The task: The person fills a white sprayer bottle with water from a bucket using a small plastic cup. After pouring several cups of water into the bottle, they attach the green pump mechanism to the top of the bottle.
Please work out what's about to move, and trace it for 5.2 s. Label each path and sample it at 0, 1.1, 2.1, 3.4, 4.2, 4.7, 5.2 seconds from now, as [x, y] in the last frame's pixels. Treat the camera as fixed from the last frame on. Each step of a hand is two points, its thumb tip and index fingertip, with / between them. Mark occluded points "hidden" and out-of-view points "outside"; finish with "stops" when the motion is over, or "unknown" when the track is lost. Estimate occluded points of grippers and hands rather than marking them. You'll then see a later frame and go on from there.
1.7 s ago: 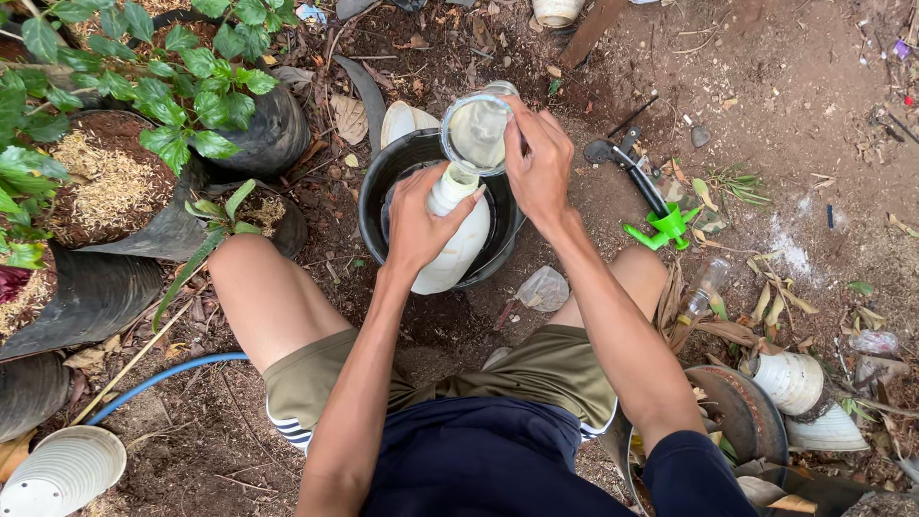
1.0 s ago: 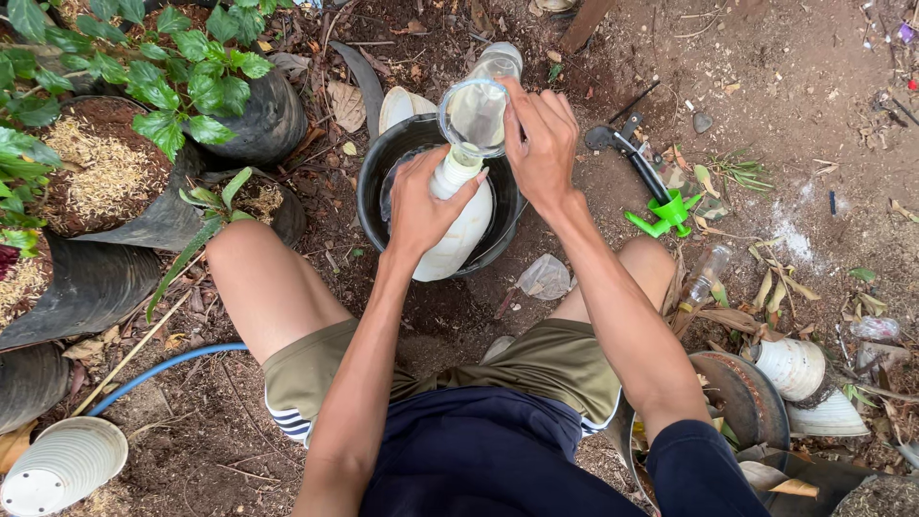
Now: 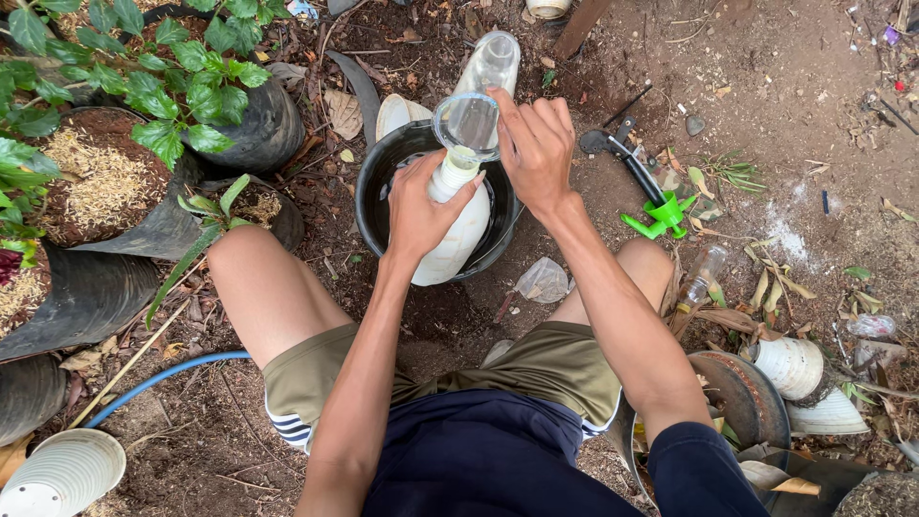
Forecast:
white sprayer bottle: [451, 227] [452, 225] [451, 225] [429, 243] [415, 243] [422, 242] [428, 243]
clear plastic cup: [480, 98] [483, 84] [483, 74] [458, 195] [464, 200] [485, 159] [466, 153]
left hand: [479, 183]/[456, 155] [477, 183]/[455, 154] [477, 181]/[455, 159] [444, 254]/[428, 220] [424, 248]/[408, 218] [432, 242]/[418, 210] [444, 240]/[430, 206]
right hand: [504, 119]/[496, 85] [502, 120]/[490, 90] [490, 136]/[471, 115] [468, 245]/[460, 236] [487, 198]/[481, 189] [513, 143]/[509, 128] [496, 134]/[494, 111]

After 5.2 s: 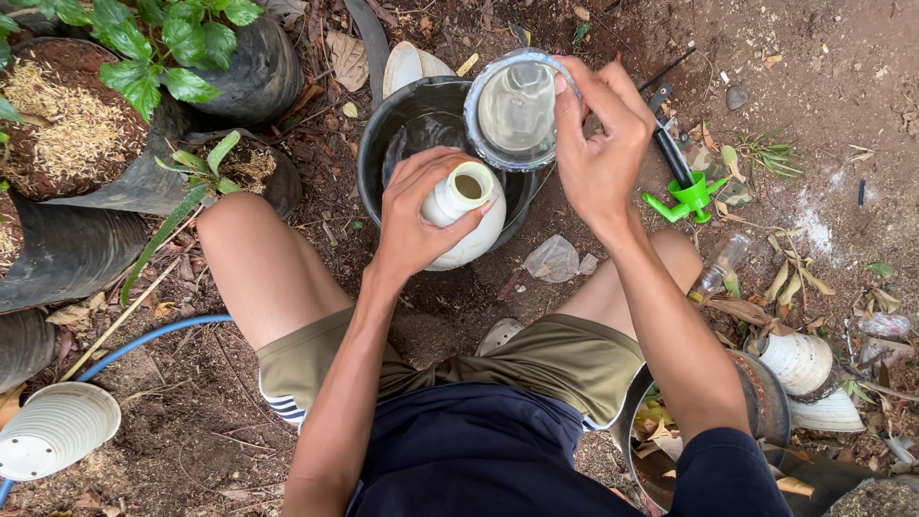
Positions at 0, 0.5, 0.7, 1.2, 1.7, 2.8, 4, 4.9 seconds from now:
white sprayer bottle: [462, 213] [468, 217] [468, 219] [469, 220] [469, 220] [471, 220] [482, 212] [476, 197]
clear plastic cup: [520, 109] [501, 106] [500, 100] [504, 92] [506, 85] [510, 78] [538, 94] [438, 175]
left hand: [481, 211]/[468, 169] [484, 214]/[470, 171] [488, 216]/[473, 172] [490, 212]/[476, 171] [490, 211]/[476, 169] [493, 206]/[474, 164] [492, 200]/[482, 158] [463, 184]/[447, 165]
right hand: [561, 87]/[563, 57] [542, 115]/[532, 84] [539, 115]/[526, 85] [532, 119]/[522, 90] [532, 118]/[519, 92] [533, 128]/[519, 103] [592, 110]/[601, 82] [682, 201]/[695, 220]

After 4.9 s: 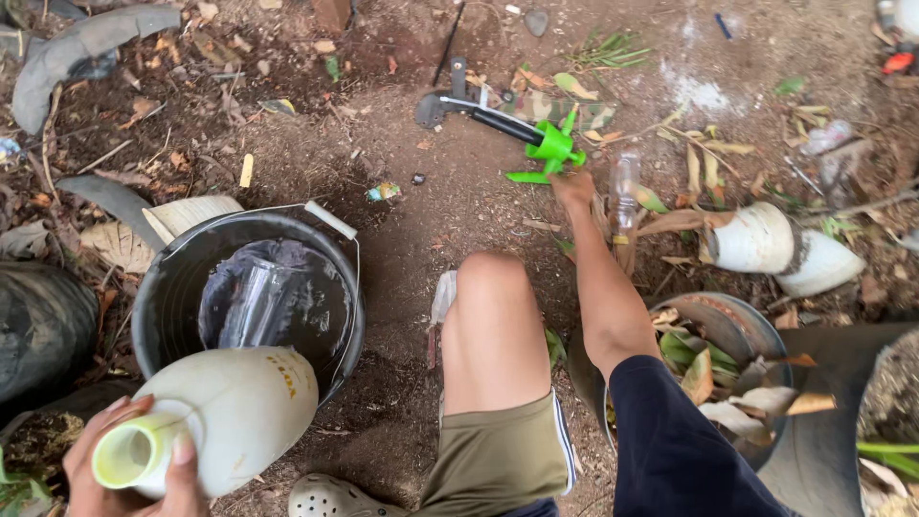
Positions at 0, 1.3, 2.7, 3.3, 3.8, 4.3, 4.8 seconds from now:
white sprayer bottle: [223, 421] [250, 405] [220, 512] outside outside outside outside
green sprayer pump head: [550, 148] [530, 38] [143, 504] outside outside outside outside
left hand: [184, 430]/[148, 424] [253, 386]/[198, 363] [228, 478]/[160, 451] outside outside outside outside
right hand: [542, 169]/[568, 177] [589, 71]/[626, 10] [249, 463]/[216, 415] [281, 505]/[260, 477] outside outside outside

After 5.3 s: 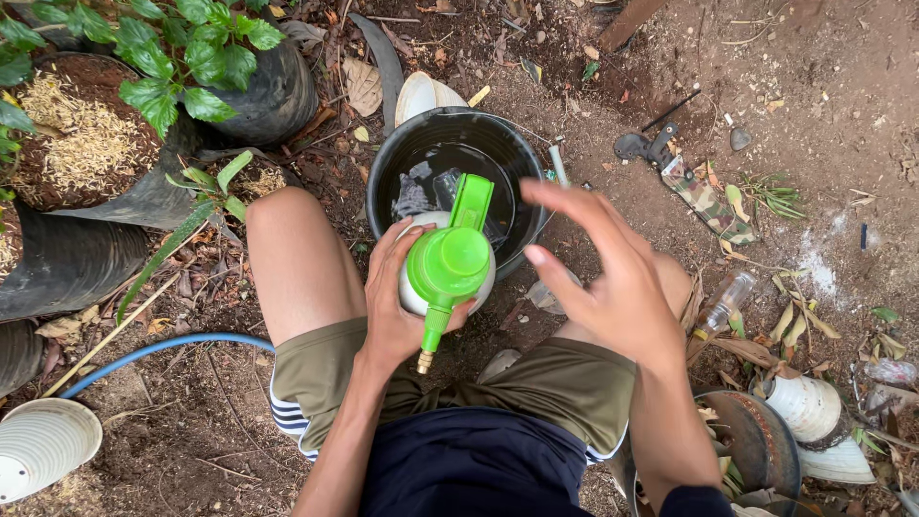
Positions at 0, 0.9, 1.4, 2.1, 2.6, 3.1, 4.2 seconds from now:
green sprayer pump head: [451, 263] [450, 260] [450, 251] [448, 254] [453, 262] [477, 260] [461, 285]
left hand: [470, 301]/[422, 232] [469, 298]/[424, 228] [468, 297]/[427, 228] [458, 297]/[416, 226] [468, 296]/[413, 238] [456, 331]/[408, 233] [463, 342]/[410, 239]
right hand: [532, 256]/[536, 192] [493, 276]/[494, 200] [509, 319]/[516, 251] [566, 272]/[541, 239] [441, 337]/[439, 347] [484, 318]/[491, 345] [475, 335]/[480, 352]

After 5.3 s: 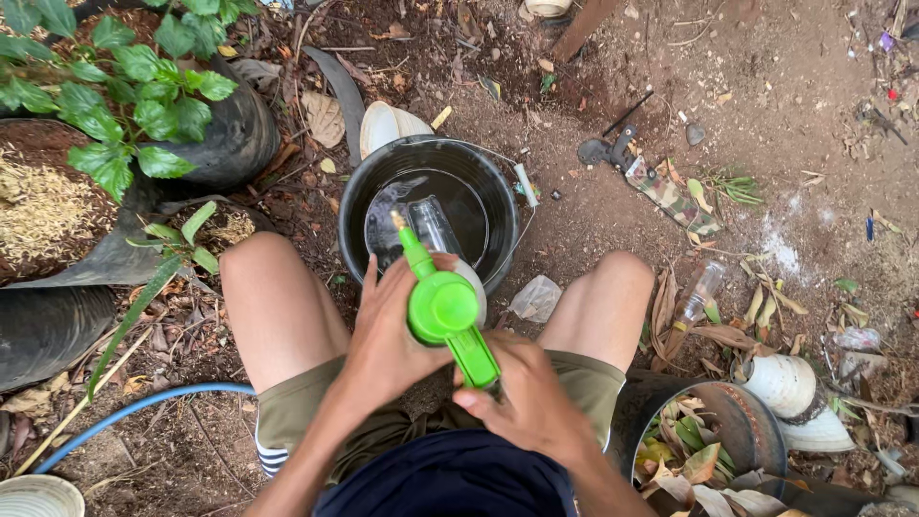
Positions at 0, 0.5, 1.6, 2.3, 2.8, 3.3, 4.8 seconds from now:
white sprayer bottle: [448, 297] [469, 164] [370, 174] [352, 189] [336, 170] [346, 183] [357, 167]
green sprayer pump head: [445, 309] [506, 195] [394, 147] [370, 162] [350, 140] [363, 146] [368, 132]
left hand: [468, 352]/[450, 263] [492, 284]/[415, 228] [434, 227]/[423, 232] [432, 231]/[423, 232] [440, 226]/[428, 225] [436, 227]/[418, 223] [431, 215]/[410, 207]
right hand: [456, 393]/[466, 355] [493, 205]/[509, 176] [346, 90]/[361, 95] [376, 118]/[380, 122] [301, 101]/[340, 100] [309, 85]/[347, 95] [380, 104]/[419, 95]

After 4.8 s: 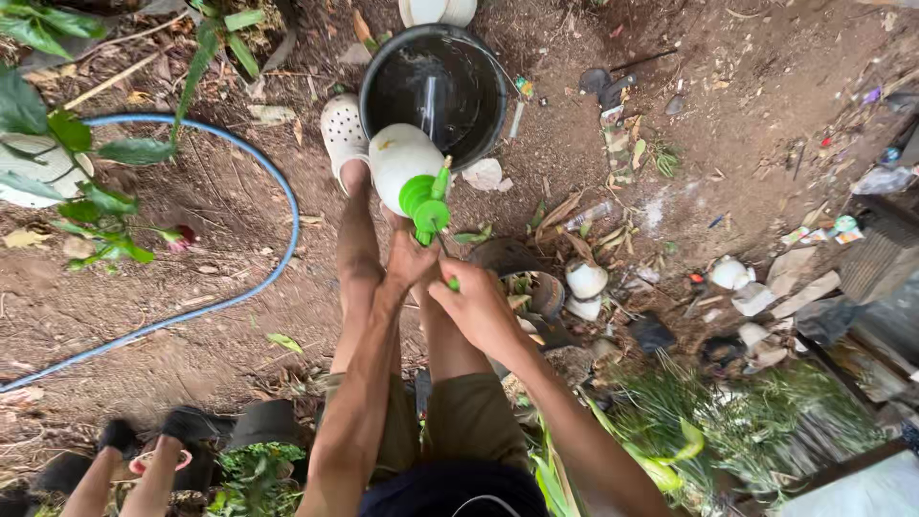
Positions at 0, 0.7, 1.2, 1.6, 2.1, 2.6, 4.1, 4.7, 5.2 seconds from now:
white sprayer bottle: [406, 168] [407, 162] [414, 170] [404, 183] [391, 180] [400, 177] [356, 196] [380, 185] [379, 201]
green sprayer pump head: [427, 204] [427, 198] [429, 208] [425, 204] [416, 206] [414, 224] [391, 217] [398, 228] [403, 220]
left hand: [434, 238]/[425, 216] [442, 241]/[418, 207] [436, 239]/[419, 210] [436, 246]/[429, 221] [429, 246]/[423, 238] [424, 258]/[412, 237] [408, 258]/[400, 244] [418, 259]/[412, 238] [419, 268]/[411, 262]
right hand: [439, 287]/[455, 291] [427, 247]/[444, 254] [430, 281]/[444, 282] [411, 232]/[426, 234] [416, 235]/[421, 240] [417, 325]/[424, 323] [387, 232]/[400, 253] [404, 317]/[425, 330] [391, 232]/[405, 247]

